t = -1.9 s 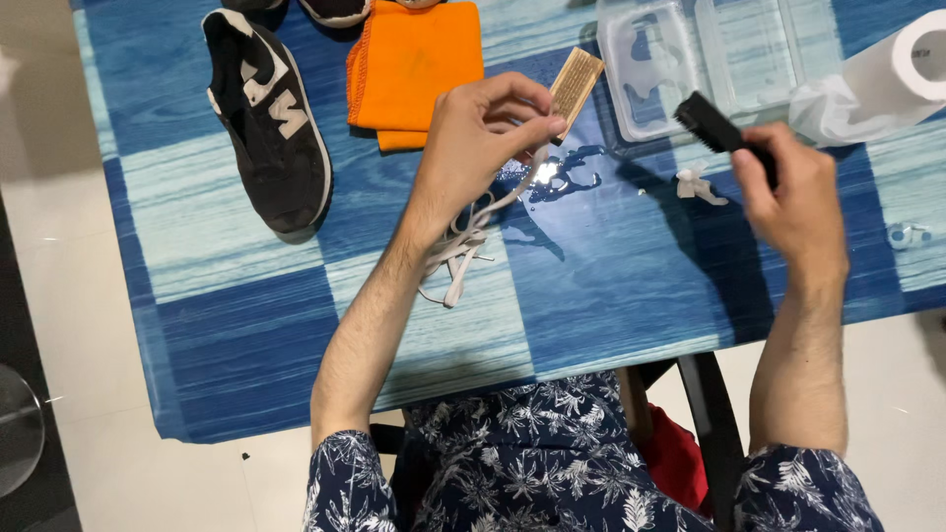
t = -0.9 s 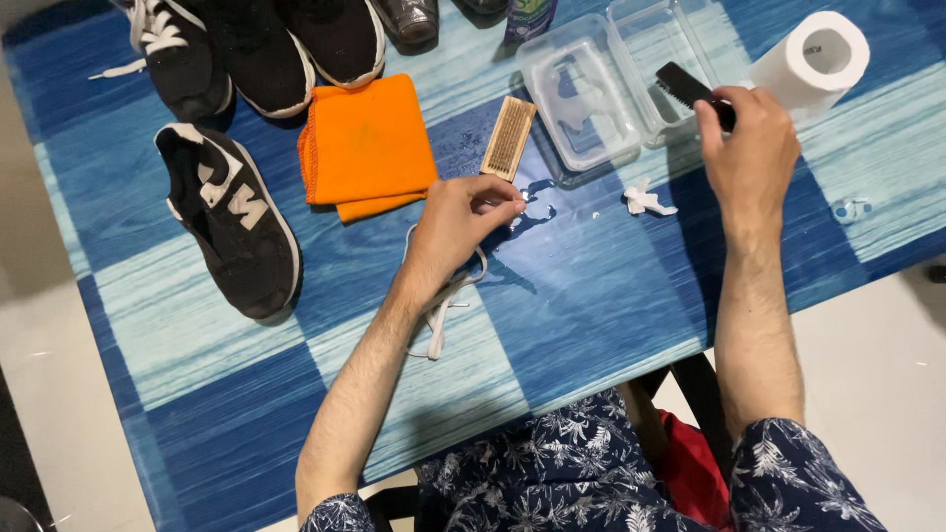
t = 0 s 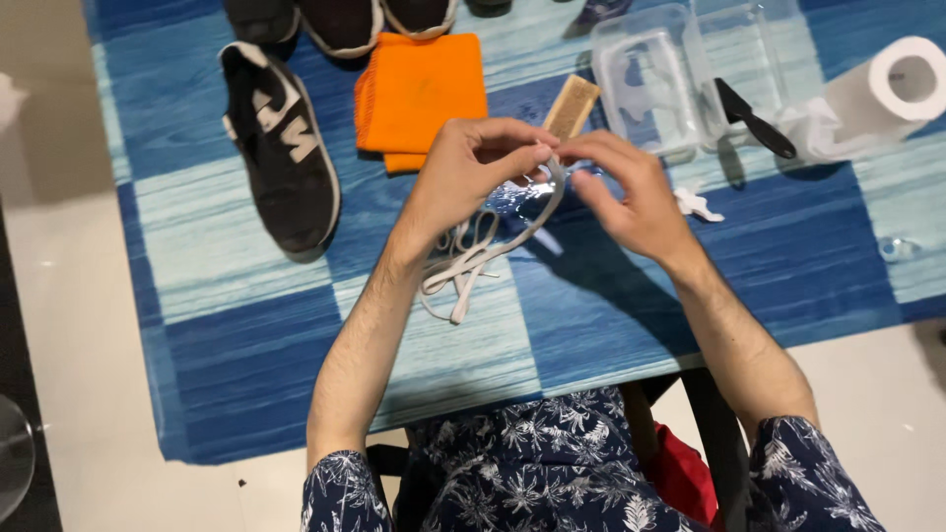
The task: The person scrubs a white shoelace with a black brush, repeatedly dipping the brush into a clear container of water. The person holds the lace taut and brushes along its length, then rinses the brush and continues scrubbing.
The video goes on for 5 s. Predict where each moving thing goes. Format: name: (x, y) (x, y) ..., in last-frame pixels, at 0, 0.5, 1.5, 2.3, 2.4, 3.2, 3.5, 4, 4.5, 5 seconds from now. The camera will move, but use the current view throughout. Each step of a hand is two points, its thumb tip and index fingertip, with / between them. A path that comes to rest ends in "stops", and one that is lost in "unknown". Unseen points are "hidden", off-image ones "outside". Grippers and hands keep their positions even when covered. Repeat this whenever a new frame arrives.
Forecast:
white shoelace: (476, 254) (479, 246) (479, 252) (481, 250) (483, 249) (506, 244) (517, 241) (515, 234) (528, 234) (532, 233)
black brush: (752, 120) (752, 120) (752, 120) (752, 120) (752, 120) (752, 120) (752, 120) (752, 120) (847, 84) (884, 61)
left hand: (551, 157)/(556, 138) (482, 162)/(491, 140) (481, 188)/(485, 175) (488, 191)/(483, 170) (489, 186)/(486, 168) (589, 147)/(592, 129) (610, 129)/(611, 111) (596, 133)/(597, 122) (632, 156)/(634, 147) (625, 146)/(627, 135)
right hand: (571, 169)/(550, 157) (534, 208)/(530, 193) (551, 192)/(538, 208) (554, 199)/(549, 179) (558, 199)/(552, 177) (667, 172)/(648, 159) (775, 147)/(755, 144) (857, 110)/(830, 114) (843, 118)/(884, 92) (879, 91)/(914, 72)

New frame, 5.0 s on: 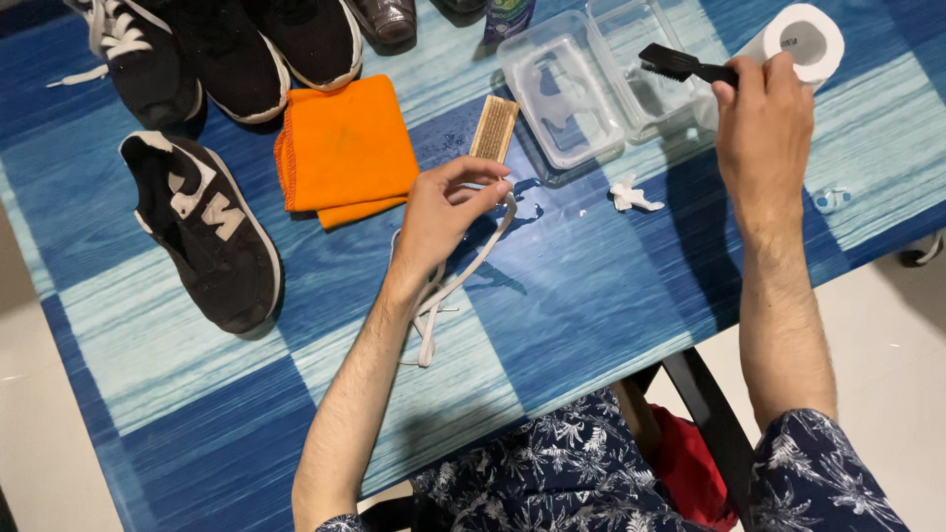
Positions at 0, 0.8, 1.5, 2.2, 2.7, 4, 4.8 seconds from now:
white shoelace: (449, 287) (452, 287) (434, 295) stops
black brush: (698, 69) (674, 93) (677, 88) (676, 90) (673, 94) (687, 89) (689, 85)
left hand: (510, 187)/(510, 176) (522, 192)/(523, 181) (485, 175)/(482, 154) stops
right hand: (714, 85)/(735, 65) (682, 110)/(699, 82) (684, 109)/(691, 85) (681, 112)/(686, 90) (677, 112)/(682, 92) (691, 104)/(693, 90) (700, 101)/(701, 80)

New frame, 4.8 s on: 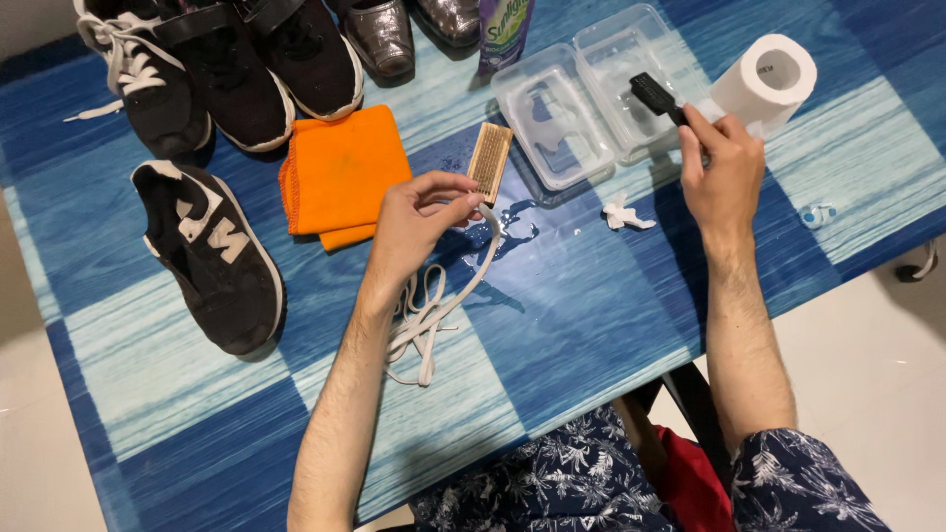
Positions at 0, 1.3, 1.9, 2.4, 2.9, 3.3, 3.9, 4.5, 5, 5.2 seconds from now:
white shoelace: (432, 313) (431, 315) (433, 314) (431, 314) (430, 313) (428, 314) (424, 315) (418, 312) (392, 303) (395, 300)
black brush: (674, 111) (682, 110) (680, 114) (680, 109) (693, 98) (677, 112) (687, 103) (630, 126) (481, 191) (458, 206)
left hand: (481, 200)/(476, 183) (483, 200)/(483, 191) (486, 201)/(486, 194) (486, 202)/(485, 195) (480, 200)/(480, 193) (478, 198)/(478, 189) (462, 203)/(464, 190) (406, 251)/(403, 245) (353, 304)/(364, 291) (337, 308)/(348, 287)
right hand: (685, 125)/(685, 106) (694, 127)/(705, 101) (692, 131)/(700, 106) (693, 129)/(702, 101) (724, 123)/(719, 108) (710, 128)/(706, 116) (733, 125)/(710, 127) (660, 135)/(626, 151) (514, 192)/(485, 208) (488, 206)/(463, 224)

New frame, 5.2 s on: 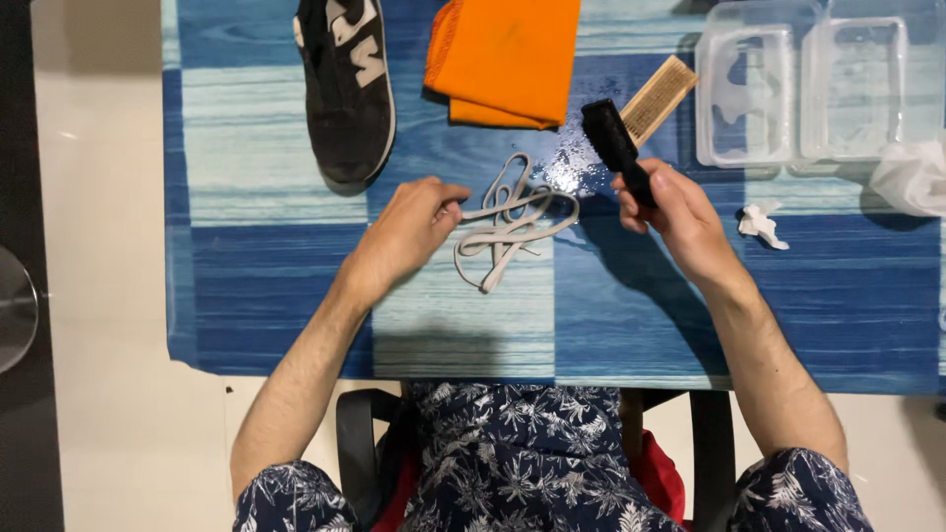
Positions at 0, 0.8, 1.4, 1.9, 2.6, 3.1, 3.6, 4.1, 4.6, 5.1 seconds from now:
white shoelace: (510, 229) (516, 255) stops
black brush: (624, 158) (619, 153) (593, 206) (590, 210) (589, 208) (590, 202) (594, 200) (587, 213) (592, 201) (587, 216)
left hand: (453, 214)/(469, 197) (511, 177)/(516, 167) (520, 203)/(528, 178) (526, 214)/(536, 183) (526, 212)/(533, 185) (532, 215)/(539, 189) (527, 213)/(535, 188) stops
right hand: (661, 171)/(617, 180) (644, 160)/(609, 187) (600, 214)/(593, 207) (594, 225)/(598, 202) (594, 222)/(597, 200) (593, 215)/(596, 198) (600, 214)/(601, 198) (588, 225)/(592, 210) (595, 216)/(599, 201) (590, 230)/(592, 213)

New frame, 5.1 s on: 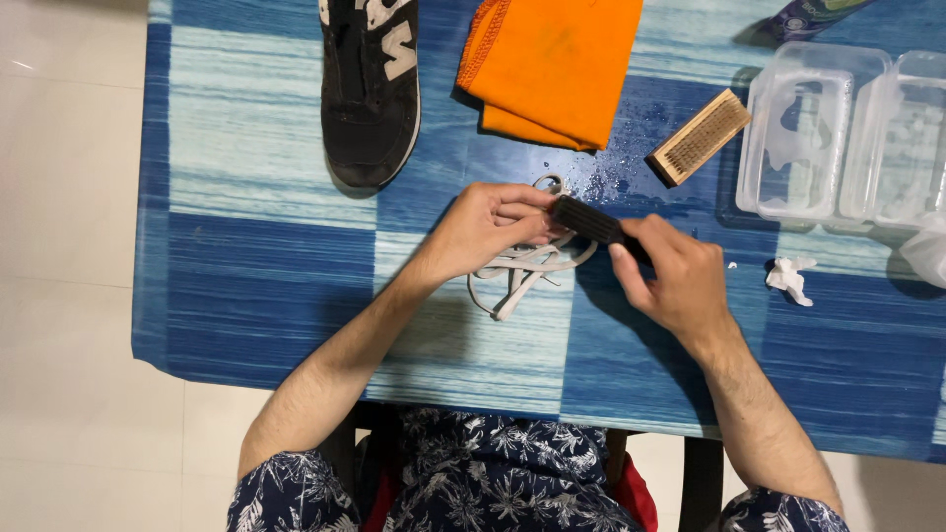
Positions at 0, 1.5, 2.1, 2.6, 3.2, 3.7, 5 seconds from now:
black brush: (610, 232) (627, 216) (619, 224) (617, 220) (618, 220) (607, 239) (626, 228)
right hand: (611, 247)/(616, 229) (632, 233)/(638, 217) (622, 241)/(632, 222) (618, 239)/(628, 220) (620, 240)/(629, 222) (611, 251)/(619, 236) (631, 244)/(631, 236)

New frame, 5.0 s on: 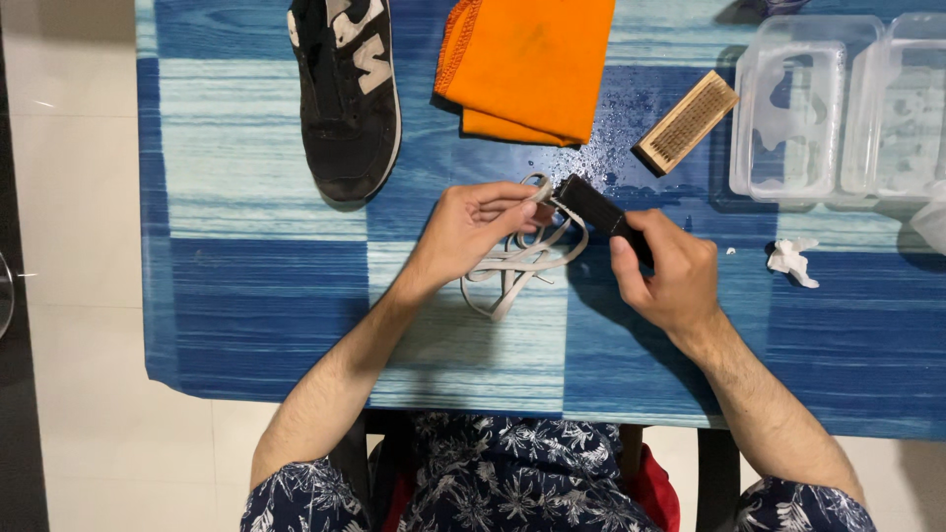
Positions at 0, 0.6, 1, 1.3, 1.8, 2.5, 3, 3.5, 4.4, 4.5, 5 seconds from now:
black brush: (613, 220) (600, 221) (620, 213) (615, 211) (591, 234) (615, 210) stops
left hand: (535, 210)/(547, 191) (542, 225)/(555, 196) (539, 224)/(554, 197) (540, 226)/(556, 199) (540, 231)/(556, 195) (543, 235)/(559, 199) (538, 217)/(537, 206) (543, 228)/(539, 225) (539, 216)/(547, 202) (537, 211)/(540, 192) (516, 184)/(530, 197)
right hand: (620, 237)/(620, 228) (600, 239)/(612, 221) (621, 232)/(630, 216) (617, 230)/(622, 217) (596, 249)/(607, 234) (614, 229)/(624, 215) (626, 233)/(627, 229) (607, 235)/(616, 222) (612, 235)/(622, 218) (612, 234)/(619, 218) (615, 228)/(621, 220)

